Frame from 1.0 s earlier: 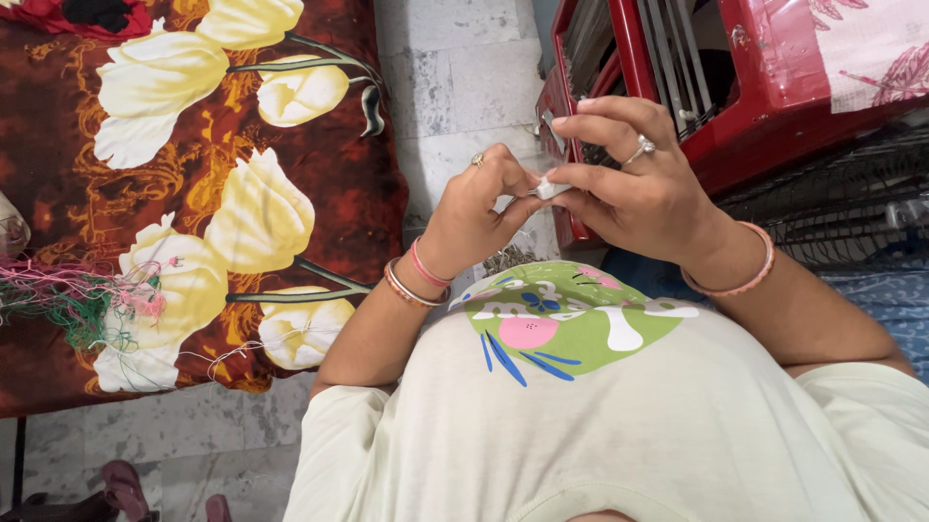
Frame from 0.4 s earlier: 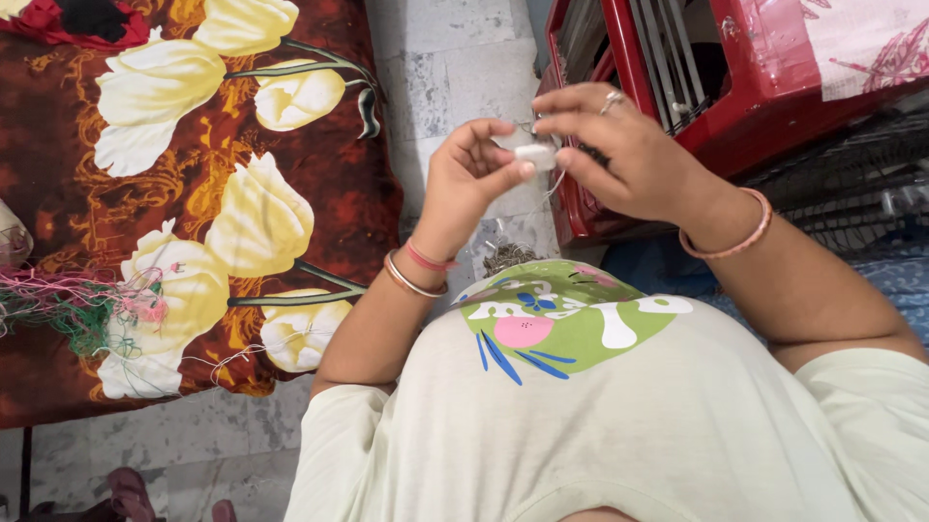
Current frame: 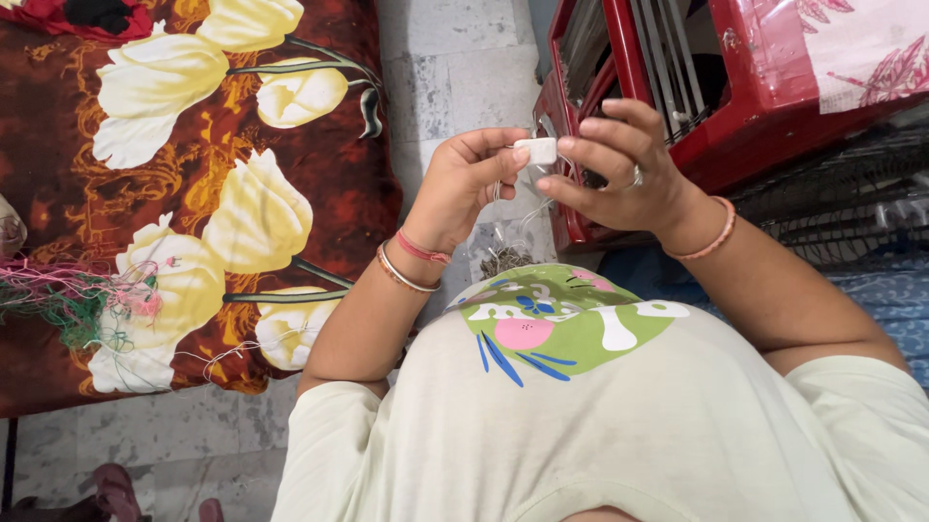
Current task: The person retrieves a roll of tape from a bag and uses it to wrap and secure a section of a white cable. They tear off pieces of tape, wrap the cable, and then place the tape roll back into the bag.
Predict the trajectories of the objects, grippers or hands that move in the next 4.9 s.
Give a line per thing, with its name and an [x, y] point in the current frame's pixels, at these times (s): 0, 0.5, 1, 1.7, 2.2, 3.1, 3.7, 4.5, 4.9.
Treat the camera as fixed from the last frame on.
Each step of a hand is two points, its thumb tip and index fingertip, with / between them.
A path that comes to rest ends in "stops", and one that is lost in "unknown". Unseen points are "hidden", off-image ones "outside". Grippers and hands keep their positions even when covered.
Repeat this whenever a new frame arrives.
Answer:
small white spool: [536, 151] [540, 152] [548, 165] [551, 169] [549, 170] [555, 186] [571, 169] [567, 172] [571, 179]
thin white cord: [523, 215] [517, 217] [526, 220] [556, 215] [555, 209] [549, 215] [568, 217] [564, 214] [571, 217]
left hand: [519, 155]/[527, 139] [526, 154]/[533, 139] [535, 162]/[546, 151] [544, 169]/[557, 154] [554, 184]/[554, 155] [549, 197]/[542, 143] [557, 186]/[556, 165] [554, 187]/[561, 155] [561, 193]/[571, 160]
right hand: [545, 185]/[541, 185] [539, 198]/[536, 198] [541, 198]/[550, 196] [560, 167]/[566, 157] [560, 169]/[566, 161] [575, 173]/[576, 162] [574, 185]/[586, 164] stops

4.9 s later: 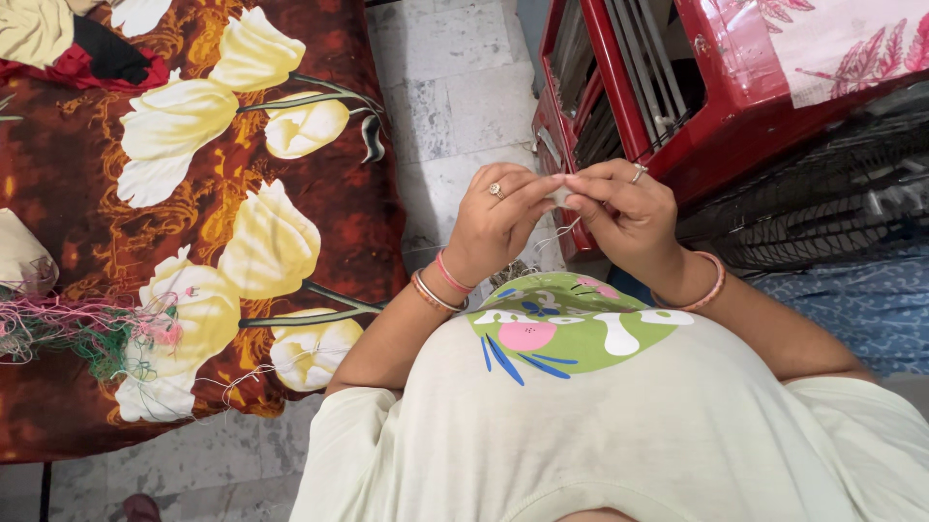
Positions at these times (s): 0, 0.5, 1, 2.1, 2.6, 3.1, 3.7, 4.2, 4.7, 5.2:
small white spool: [560, 193] [556, 192] [552, 194] [614, 251] [641, 283] [435, 294] outside [587, 423] [639, 341] [718, 318]
thin white cord: [563, 229] [562, 234] [560, 231] [605, 273] [651, 309] [539, 281] [477, 379] [561, 406] [597, 384] [578, 386]
left hand: [552, 207]/[558, 176] [541, 202]/[545, 173] [542, 212]/[544, 174] [590, 268]/[603, 250] [631, 298]/[634, 272] [434, 309]/[422, 294] outside [584, 436]/[578, 420] [580, 442]/[571, 429] [444, 446]/[449, 444]
right hand: [571, 199]/[573, 182] [561, 216]/[566, 178] [559, 214]/[563, 177] [621, 261]/[623, 238] [644, 284]/[652, 265] [619, 286]/[608, 281] [646, 271]/[642, 270] [625, 419]/[589, 375] [641, 352]/[636, 342] [711, 324]/[711, 315]

